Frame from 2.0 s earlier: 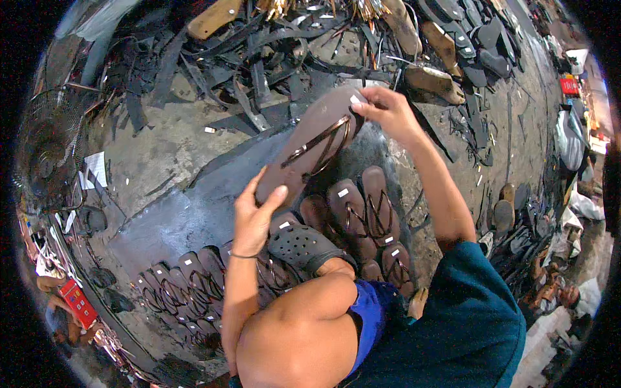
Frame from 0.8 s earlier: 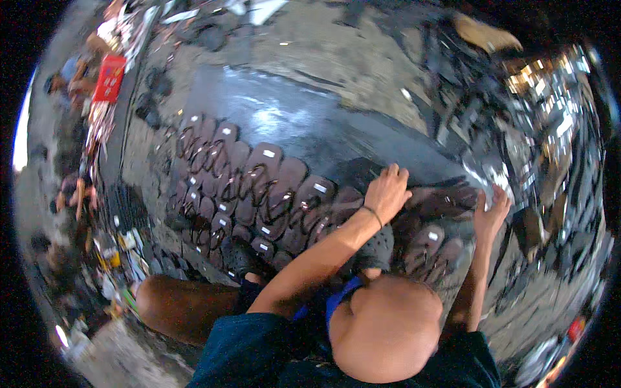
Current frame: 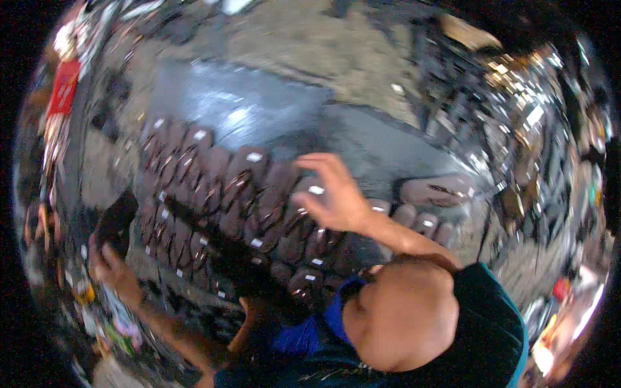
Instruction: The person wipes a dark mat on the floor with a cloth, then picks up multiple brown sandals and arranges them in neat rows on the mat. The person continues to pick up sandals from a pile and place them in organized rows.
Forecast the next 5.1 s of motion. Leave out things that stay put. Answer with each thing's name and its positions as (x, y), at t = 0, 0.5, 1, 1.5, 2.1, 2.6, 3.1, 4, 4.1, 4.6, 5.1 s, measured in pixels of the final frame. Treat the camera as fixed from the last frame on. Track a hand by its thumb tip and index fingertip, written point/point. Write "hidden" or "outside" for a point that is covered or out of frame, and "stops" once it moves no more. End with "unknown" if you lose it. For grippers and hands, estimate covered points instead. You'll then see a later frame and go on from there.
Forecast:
brown flip-flop sandal: (115, 225) (373, 177) (386, 165) (380, 165) hidden hidden hidden (374, 157) stops
brown flip-flop sandal: hidden hidden hidden hidden hidden (220, 353) (218, 349) (51, 273) (48, 249) (296, 139) (313, 137)
left hand: (107, 248)/(95, 236) (309, 175)/(311, 161) (340, 169)/(324, 159) (347, 175)/(340, 157) (82, 327)/(85, 323) (241, 345)/(222, 358) (251, 365)/(237, 373) (70, 305)/(62, 287) (63, 276)/(56, 254) (255, 141)/(244, 128) (274, 141)/(260, 133)
right hand: (301, 195)/(302, 159) (421, 173)/(408, 165) (419, 160)/(431, 157) (397, 151)/(421, 124) (320, 154)/(306, 132) (194, 300)/(187, 305) (218, 338)/(209, 328) unknown

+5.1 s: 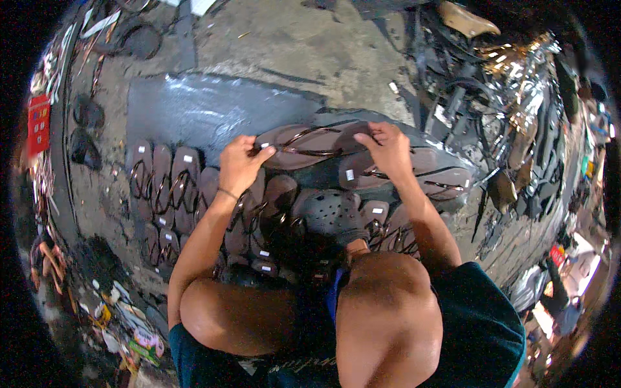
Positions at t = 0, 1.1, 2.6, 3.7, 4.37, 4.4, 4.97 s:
brown flip-flop sandal: (313, 144) (301, 141) stops
brown flip-flop sandal: hidden (174, 259) (223, 118) (216, 123) stops
brown flip-flop sandal: (178, 315) (178, 315) (178, 315) (178, 315) (180, 309) (180, 305) (140, 313)
left hand: (273, 150)/(255, 141) (143, 272)/(139, 256) (205, 131)/(201, 125) (178, 333)/(172, 334) (186, 309)/(179, 309) (187, 306)/(180, 308) (137, 315)/(143, 310)
right hand: (359, 137)/(371, 126) (223, 264)/(197, 224) (229, 120)/(227, 74) (150, 134)/(122, 139) (149, 271)/(140, 273) (149, 274)/(139, 276) (159, 298)/(144, 305)

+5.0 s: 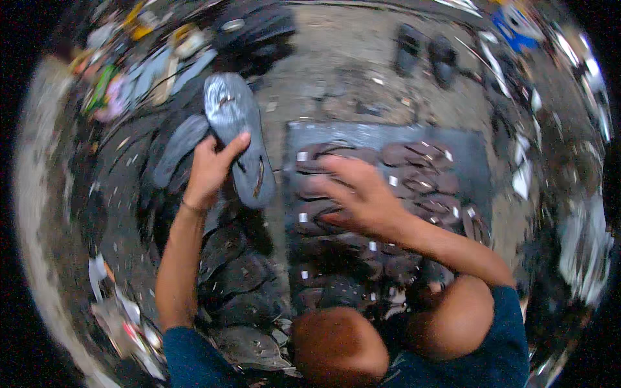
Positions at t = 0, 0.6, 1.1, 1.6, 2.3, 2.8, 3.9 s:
brown flip-flop sandal: (239, 138) (450, 148) (475, 155) (472, 174) (441, 157) (449, 193) (456, 167)
left hand: (245, 138)/(241, 142) (442, 110)/(432, 114) (476, 169)/(467, 161) (477, 184)/(472, 173) (438, 181)/(429, 166) (432, 156)/(425, 152) (450, 175)/(453, 150)
right hand: (340, 209)/(321, 180) (457, 183)/(449, 171) (477, 185)/(466, 174) (463, 202)/(453, 190) (448, 204)/(437, 192) (467, 219)/(462, 203) (449, 194)/(457, 172)

